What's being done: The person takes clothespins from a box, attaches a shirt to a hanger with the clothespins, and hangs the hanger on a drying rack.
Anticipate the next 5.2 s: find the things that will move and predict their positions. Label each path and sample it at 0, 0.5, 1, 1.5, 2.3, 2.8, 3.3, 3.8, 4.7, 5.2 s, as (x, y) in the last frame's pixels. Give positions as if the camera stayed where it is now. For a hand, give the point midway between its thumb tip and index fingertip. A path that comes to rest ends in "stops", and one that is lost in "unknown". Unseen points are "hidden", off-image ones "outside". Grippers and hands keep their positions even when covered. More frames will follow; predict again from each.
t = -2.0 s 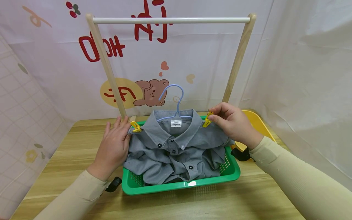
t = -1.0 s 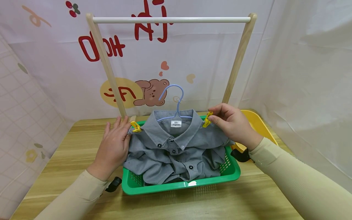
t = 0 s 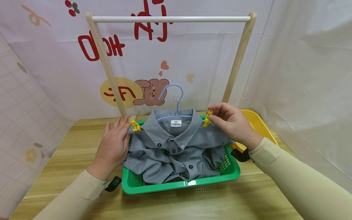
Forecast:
gray shirt on blue hanger: (176, 149) (176, 149) (176, 149) (176, 149) (176, 149) (175, 149) (175, 149) (176, 149) (180, 147) (183, 146)
yellow clothespin: (207, 119) (208, 119) (208, 118) (208, 118) (208, 118) (209, 118) (209, 117) (212, 116) (222, 114) (229, 113)
right hand: (210, 114) (212, 113) (215, 112) (216, 114) (212, 126) (214, 124) (216, 121) (218, 120) (228, 118) (235, 117)

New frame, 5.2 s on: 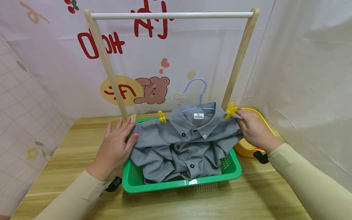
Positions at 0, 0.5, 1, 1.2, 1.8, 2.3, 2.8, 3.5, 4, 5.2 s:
gray shirt on blue hanger: (184, 145) (186, 144) (187, 144) (188, 143) (192, 141) (192, 141) (192, 139) (191, 140) (189, 138) (188, 134)
green plastic basket: (181, 159) (181, 159) (181, 159) (181, 159) (181, 159) (181, 159) (181, 157) (176, 156) (165, 155) (138, 154)
yellow clothespin: (230, 111) (234, 110) (236, 110) (238, 109) (244, 107) (246, 107) (248, 106) (247, 105) (248, 104) (254, 104)
left hand: (137, 129) (139, 134) (138, 138) (137, 138) (137, 140) (136, 139) (135, 137) (128, 132) (117, 131) (91, 133)
right hand: (237, 115) (240, 114) (243, 113) (245, 112) (251, 111) (253, 111) (255, 110) (253, 109) (252, 109) (259, 108)

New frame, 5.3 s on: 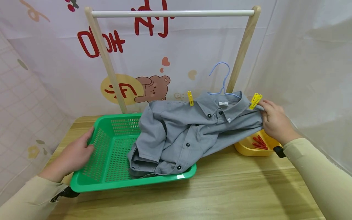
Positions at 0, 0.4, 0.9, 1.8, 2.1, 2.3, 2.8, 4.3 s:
green plastic basket: (139, 153) (133, 154) (133, 155) (125, 155) (125, 155) (125, 155) (124, 154) (99, 153)
left hand: (92, 134) (87, 135) (87, 140) (81, 142) (80, 142) (79, 143) (79, 142) (59, 141)
right hand: (261, 106) (265, 106) (265, 105) (266, 105) (266, 105) (266, 105) (266, 105) (270, 105)

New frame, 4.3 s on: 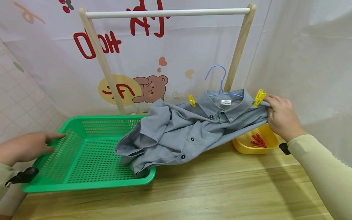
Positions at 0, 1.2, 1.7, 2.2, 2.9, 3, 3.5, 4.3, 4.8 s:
gray shirt on blue hanger: (191, 130) (195, 131) (202, 142) (202, 142) (202, 142) (202, 141) stops
green plastic basket: (97, 155) (89, 157) (86, 158) (83, 158) stops
yellow clothespin: (259, 98) (262, 101) (263, 102) (263, 103) (262, 103) (261, 102) (260, 103) (257, 104) (255, 104)
left hand: (57, 143) (47, 150) unknown
right hand: (269, 103) (274, 104) (276, 103) (274, 104) (273, 105) (273, 105) (271, 106) (268, 107) (265, 107)

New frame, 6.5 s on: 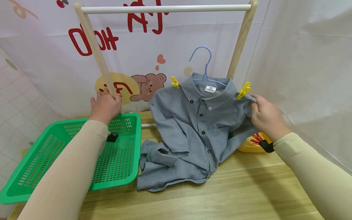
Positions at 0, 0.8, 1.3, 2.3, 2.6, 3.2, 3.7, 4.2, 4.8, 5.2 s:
gray shirt on blue hanger: (195, 130) (191, 123) (188, 119) (182, 113) stops
yellow clothespin: (244, 90) (237, 84) (233, 80) (229, 69) (227, 67) (226, 65) (224, 68) stops
right hand: (251, 97) (245, 99) (242, 98) (236, 89) (235, 86) (234, 85) (232, 88) stops

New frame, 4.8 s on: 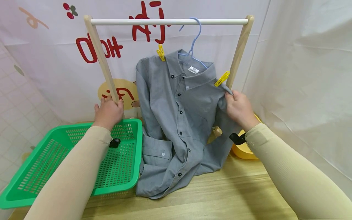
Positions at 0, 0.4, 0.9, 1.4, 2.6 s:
left hand: (121, 106) (121, 105) (121, 105) (121, 106) (117, 100)
right hand: (230, 97) (230, 98) (235, 89) (223, 96) (199, 110)

